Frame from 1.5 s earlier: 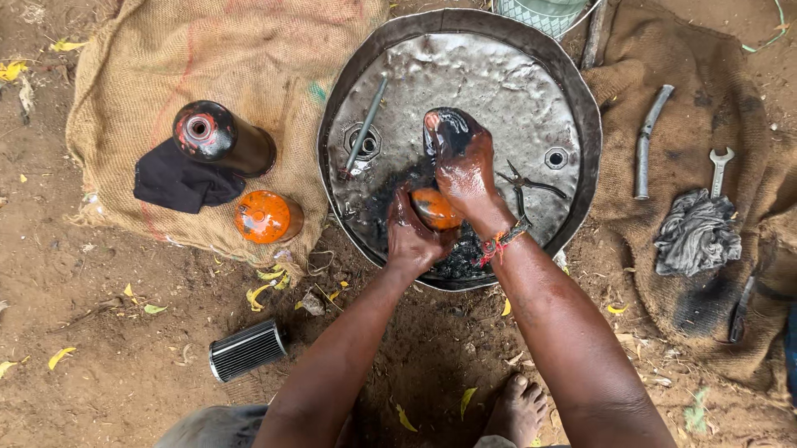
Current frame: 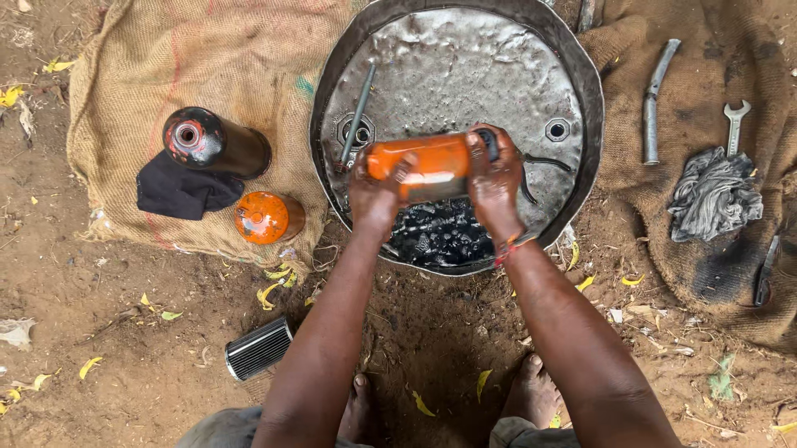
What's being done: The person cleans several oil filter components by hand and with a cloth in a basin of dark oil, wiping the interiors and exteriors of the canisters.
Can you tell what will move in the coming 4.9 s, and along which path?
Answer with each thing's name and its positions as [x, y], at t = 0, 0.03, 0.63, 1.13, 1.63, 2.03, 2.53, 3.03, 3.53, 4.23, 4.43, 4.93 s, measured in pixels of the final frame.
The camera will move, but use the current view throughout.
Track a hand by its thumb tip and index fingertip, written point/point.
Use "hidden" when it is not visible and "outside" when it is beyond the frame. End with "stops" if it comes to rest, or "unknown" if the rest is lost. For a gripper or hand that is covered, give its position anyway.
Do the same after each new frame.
large orange filter canister: [421, 168] [418, 165] [400, 157] [384, 142] [407, 172] [420, 175] [413, 177] [409, 171] [359, 135] [396, 137] [400, 139] [383, 148]
oil-soaked dark wiping cloth: [487, 144] [481, 145] [455, 150] [464, 126] hidden hidden hidden hidden [460, 196] [480, 146] [494, 134] [483, 184]
left hand: [412, 160]/[379, 145] [400, 157]/[375, 153] [356, 152]/[383, 146] [331, 145]/[354, 134] [367, 156]/[373, 132] [386, 146]/[385, 131] [386, 154]/[399, 147] [388, 149]/[380, 133] [386, 140]/[311, 96] [415, 158]/[355, 102] [423, 159]/[361, 101] [413, 169]/[345, 111]
right hand: [466, 136]/[468, 134] [461, 139]/[463, 135] [457, 180]/[449, 140] [439, 157]/[471, 127] [427, 196]/[415, 168] [411, 194]/[405, 167] [411, 188]/[406, 169] [417, 191]/[405, 173] [451, 185]/[454, 165] [463, 151]/[465, 147] [482, 130]/[479, 132] [465, 173]/[480, 167]

